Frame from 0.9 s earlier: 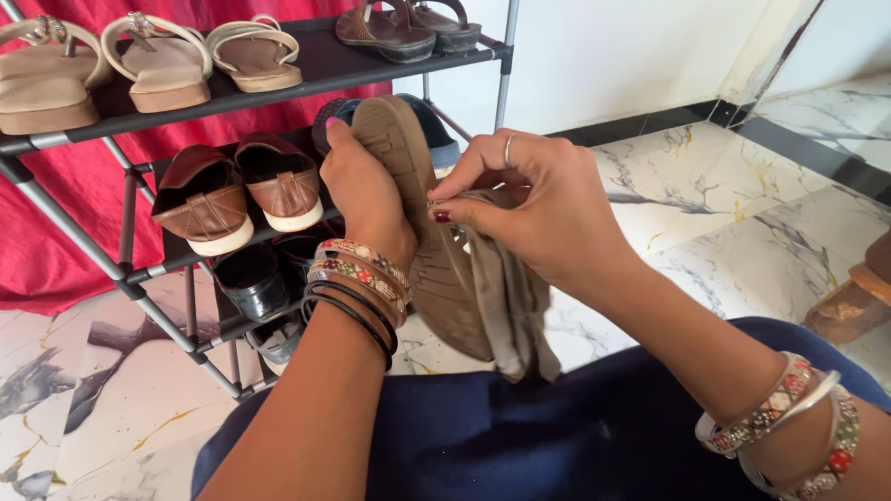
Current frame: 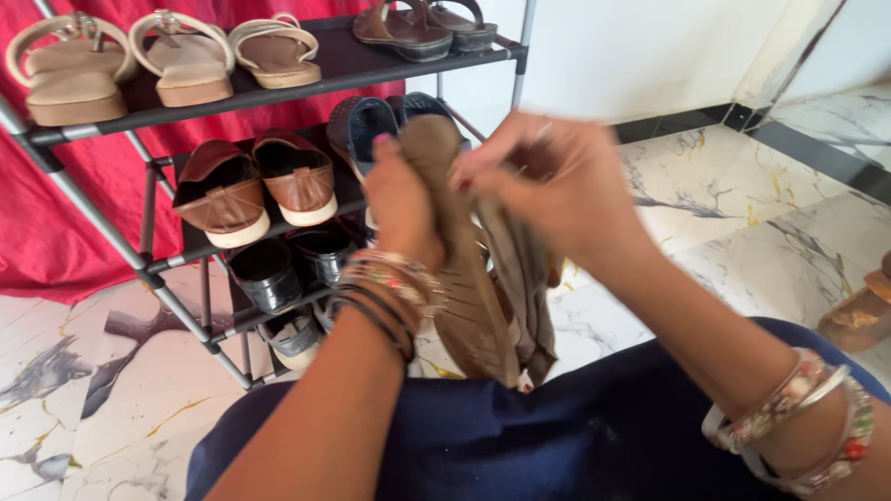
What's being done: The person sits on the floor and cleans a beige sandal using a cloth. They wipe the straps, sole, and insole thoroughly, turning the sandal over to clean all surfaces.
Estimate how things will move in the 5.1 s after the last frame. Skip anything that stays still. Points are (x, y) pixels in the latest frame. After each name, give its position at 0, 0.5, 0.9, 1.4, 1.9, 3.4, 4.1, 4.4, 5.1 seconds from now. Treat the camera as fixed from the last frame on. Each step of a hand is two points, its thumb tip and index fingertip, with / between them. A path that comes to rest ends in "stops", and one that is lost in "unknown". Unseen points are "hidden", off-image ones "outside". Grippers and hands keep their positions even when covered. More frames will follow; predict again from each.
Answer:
beige sandal: (457, 250) (472, 255) (459, 242) (492, 217) (423, 188) (456, 207) (488, 202) (487, 209) (476, 223)
stained grey-beige cloth: (522, 285) (537, 269) (519, 242) (544, 209) (497, 205) (516, 146) (531, 121) (530, 124) (518, 122)
left hand: (376, 133)/(415, 154) (407, 128)/(449, 152) (394, 109)/(433, 162) (428, 80)/(461, 140) (341, 60)/(382, 113) (385, 81)/(424, 110) (440, 96)/(451, 136) (424, 100)/(459, 138) (418, 101)/(467, 134)
right hand: (471, 173)/(473, 170) (496, 119)/(500, 122) (492, 145)/(494, 151) (556, 105)/(538, 94) (571, 172)/(515, 183) (500, 159)/(467, 174) (523, 128)/(488, 145) (515, 122)/(479, 138) (518, 144)/(462, 143)

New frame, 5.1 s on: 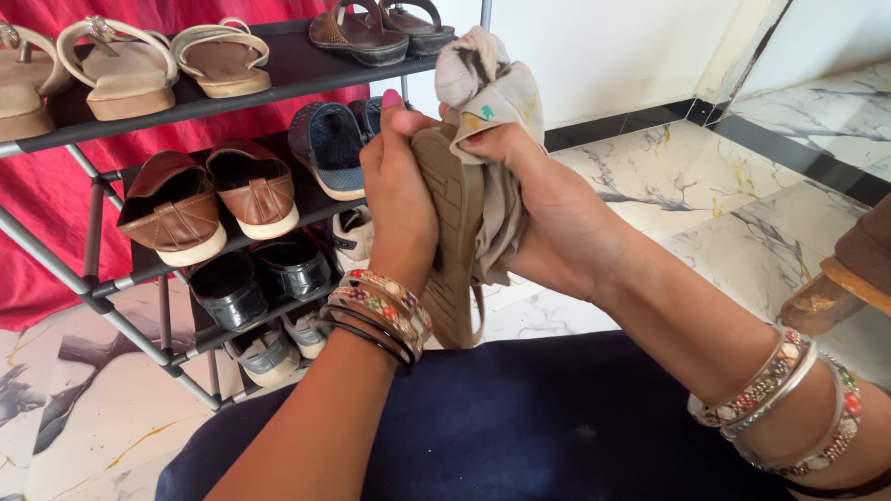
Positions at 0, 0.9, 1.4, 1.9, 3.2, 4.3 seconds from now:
beige sandal: (454, 230) (456, 229) (455, 228) (453, 223) (458, 203) (438, 190)
stained grey-beige cloth: (491, 125) (494, 116) (504, 116) (501, 114) (489, 105) (526, 132)
left hand: (389, 104)/(442, 138) (382, 101)/(436, 132) (383, 94)/(438, 125) (385, 79)/(442, 109) (376, 107)/(414, 137) (371, 79)/(382, 110)
right hand: (492, 148)/(434, 148) (478, 144)/(442, 167) (482, 142)/(447, 154) (488, 142)/(445, 143) (450, 117)/(415, 131) (466, 169)/(485, 129)

